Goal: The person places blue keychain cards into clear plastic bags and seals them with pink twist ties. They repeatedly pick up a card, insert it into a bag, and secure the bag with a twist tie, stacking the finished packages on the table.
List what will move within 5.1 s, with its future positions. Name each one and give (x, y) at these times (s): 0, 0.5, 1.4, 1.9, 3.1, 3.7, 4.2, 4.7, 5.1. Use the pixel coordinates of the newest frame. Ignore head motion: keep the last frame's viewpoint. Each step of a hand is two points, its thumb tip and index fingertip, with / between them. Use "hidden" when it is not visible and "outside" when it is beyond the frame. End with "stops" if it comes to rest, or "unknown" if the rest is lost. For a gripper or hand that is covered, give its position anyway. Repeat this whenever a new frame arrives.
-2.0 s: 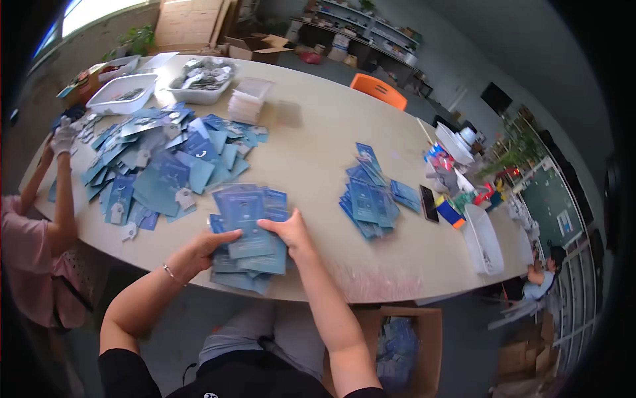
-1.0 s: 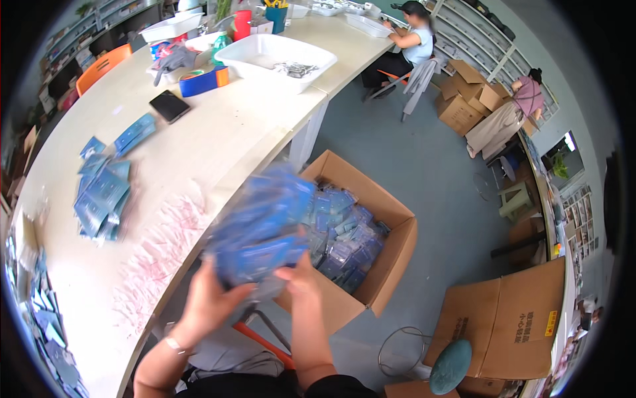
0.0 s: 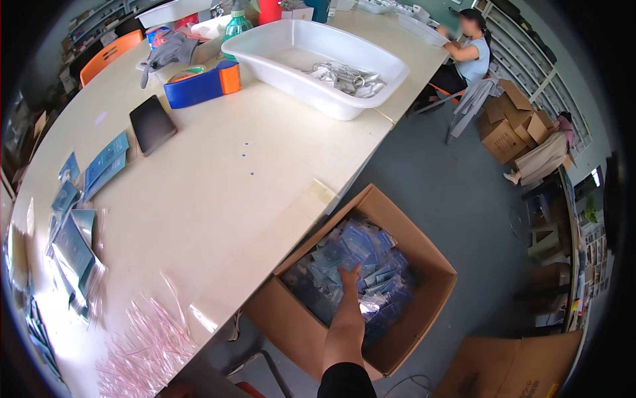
bundle of bagged blue cards: (366, 261) (361, 258) (347, 252) hidden hidden hidden hidden hidden hidden
blue card in clear bag: hidden hidden hidden hidden (87, 381) (95, 378) (95, 378) (105, 388) (108, 393)
left hand: (198, 389)/(195, 380) (208, 388)/(203, 375) outside/(210, 391) outside outside/(73, 387) outside/(102, 386) outside/(101, 385) outside outside
right hand: (339, 265)/(362, 261) (331, 253)/(352, 253) (328, 282)/(335, 279) (137, 245)/(136, 218) outside/(91, 382) outside (230, 299)/(242, 297) outside outside

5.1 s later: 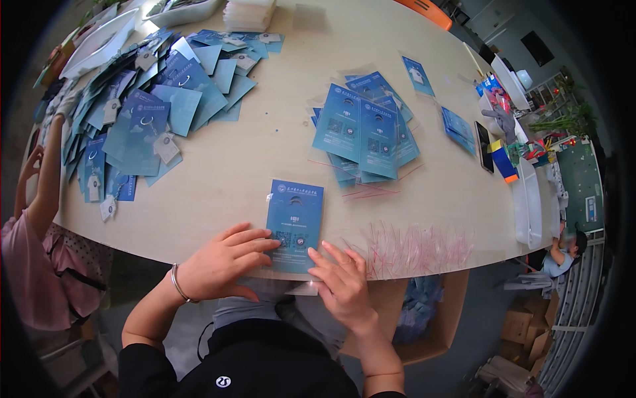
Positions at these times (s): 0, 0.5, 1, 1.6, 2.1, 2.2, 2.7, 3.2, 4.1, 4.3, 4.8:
blue card in clear bag: (294, 226) (293, 229) (293, 229) (290, 222) (250, 177) (249, 158) (240, 134) stops
blue card in clear bag: (379, 139) (379, 139) (379, 139) (379, 139) (380, 138) (380, 139) (270, 202) (280, 205) (278, 219) (281, 222) (284, 227)
left hand: (259, 287)/(261, 266) (262, 278)/(254, 270) (260, 272)/(254, 269) (290, 296)/(310, 267) (277, 275)/(279, 218) (274, 251)/(275, 195) (286, 265)/(303, 230) (280, 265)/(301, 237) (268, 277)/(296, 256) (269, 286)/(294, 261) (257, 280)/(253, 273)
right hand: (315, 279)/(312, 271) (312, 279)/(324, 276) (314, 273)/(324, 276) (322, 268)/(331, 265) (364, 188)/(373, 175) (366, 186)/(372, 176) (298, 284)/(296, 273) (309, 288)/(316, 284) (420, 272)/(428, 259) (312, 280)/(300, 261) (307, 284)/(311, 276)

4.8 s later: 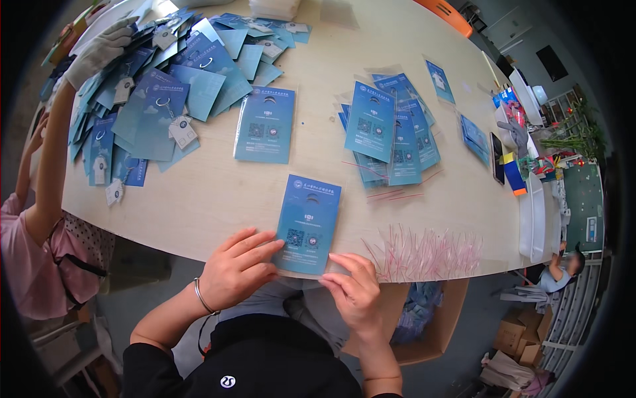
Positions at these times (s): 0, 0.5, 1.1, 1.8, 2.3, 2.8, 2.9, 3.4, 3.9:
blue card in clear bag: (307, 225) (313, 223) (310, 225) (311, 223) (305, 236) (265, 111) stops
blue card in clear bag: (371, 120) (371, 120) (371, 120) (371, 120) (371, 120) (318, 188) (316, 193) (311, 200) (305, 196)
left hand: (271, 276)/(267, 270) (270, 272)/(269, 262) (268, 269)/(267, 261) (284, 277)/(300, 266) (291, 291)/(311, 283) (264, 177)/(290, 148) (287, 222)/(315, 192) (303, 257)/(326, 233) (288, 253)/(318, 231)
right hand: (321, 282)/(327, 275) (322, 277)/(332, 273) (325, 273)/(335, 275) (327, 272)/(339, 273) (358, 215)/(371, 197) (301, 241)/(310, 212) (291, 257)/(302, 231) (331, 269)/(336, 262) (420, 298)/(422, 299)

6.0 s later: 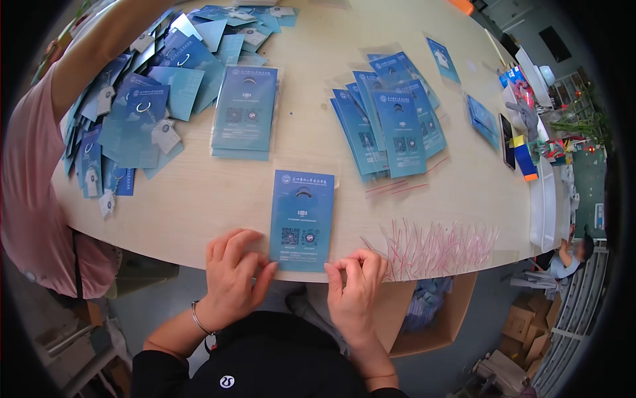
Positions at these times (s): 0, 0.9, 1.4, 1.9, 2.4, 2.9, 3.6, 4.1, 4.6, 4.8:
blue card in clear bag: (302, 220) (299, 232) (234, 105) stops
blue card in clear bag: (401, 133) (401, 133) (366, 182) (311, 211) (318, 211) (316, 209) (305, 228) stops
left hand: (267, 266)/(260, 264) (291, 292)/(307, 282) (257, 189)/(288, 153) (299, 257)/(329, 239) (295, 259)/(325, 239) (288, 259)/(317, 238) (277, 286)/(293, 263) (266, 277)/(262, 272) (265, 272)/(263, 266) (266, 271)/(262, 267)
right hand: (323, 266)/(337, 266) (397, 211)/(407, 201) (332, 236)/(335, 216) (339, 275)/(340, 261) (335, 324)/(346, 321) (489, 254)/(489, 255) (327, 276)/(323, 267) (322, 276)/(332, 276) stops

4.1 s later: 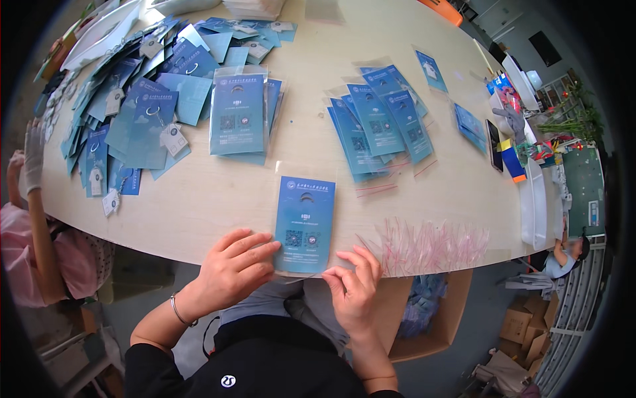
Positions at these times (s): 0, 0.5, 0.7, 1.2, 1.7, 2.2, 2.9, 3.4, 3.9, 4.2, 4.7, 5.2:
blue card in clear bag: (304, 225) (304, 226) (305, 225) (305, 224) (305, 225) (300, 218) (247, 103) (248, 97) stops
blue card in clear bag: (410, 126) (410, 126) (410, 126) (410, 126) (410, 126) (410, 126) (404, 114) (309, 200) (309, 200) (306, 196) (308, 197) (305, 208)
left hand: (267, 276)/(264, 270) (266, 271)/(265, 264) (267, 269)/(264, 265) (266, 267)/(263, 265) (266, 266)/(265, 262) (293, 286)/(318, 258) (241, 148)/(265, 127) (299, 249)/(322, 221) (300, 253)/(324, 227) (295, 252)/(319, 224) (292, 252)/(318, 224) unknown
right hand: (321, 274)/(331, 274) (321, 274)/(331, 273) (323, 272)/(332, 272) (325, 270)/(333, 271) (324, 270)/(335, 273) (325, 265)/(340, 261) (415, 160)/(420, 149) (316, 278)/(316, 267) (332, 271)/(338, 269) (360, 286)/(369, 275) (318, 277)/(326, 278) (482, 264)/(482, 266)

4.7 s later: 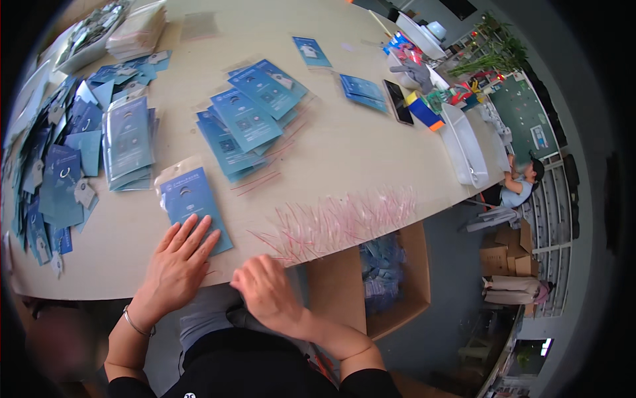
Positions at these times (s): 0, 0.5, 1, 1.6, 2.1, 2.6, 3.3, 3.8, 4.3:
blue card in clear bag: (196, 211) (196, 222) (197, 233) (203, 238) (204, 235) (204, 235) (203, 236) (203, 229) (178, 230)
right hand: (233, 282)/(240, 281) (417, 219)/(419, 221) (288, 272)/(276, 256) (242, 284)/(241, 279) (240, 282)/(246, 277) (235, 276)/(248, 276) (234, 273)/(247, 275) (239, 268)/(250, 264) (279, 136)/(296, 134)

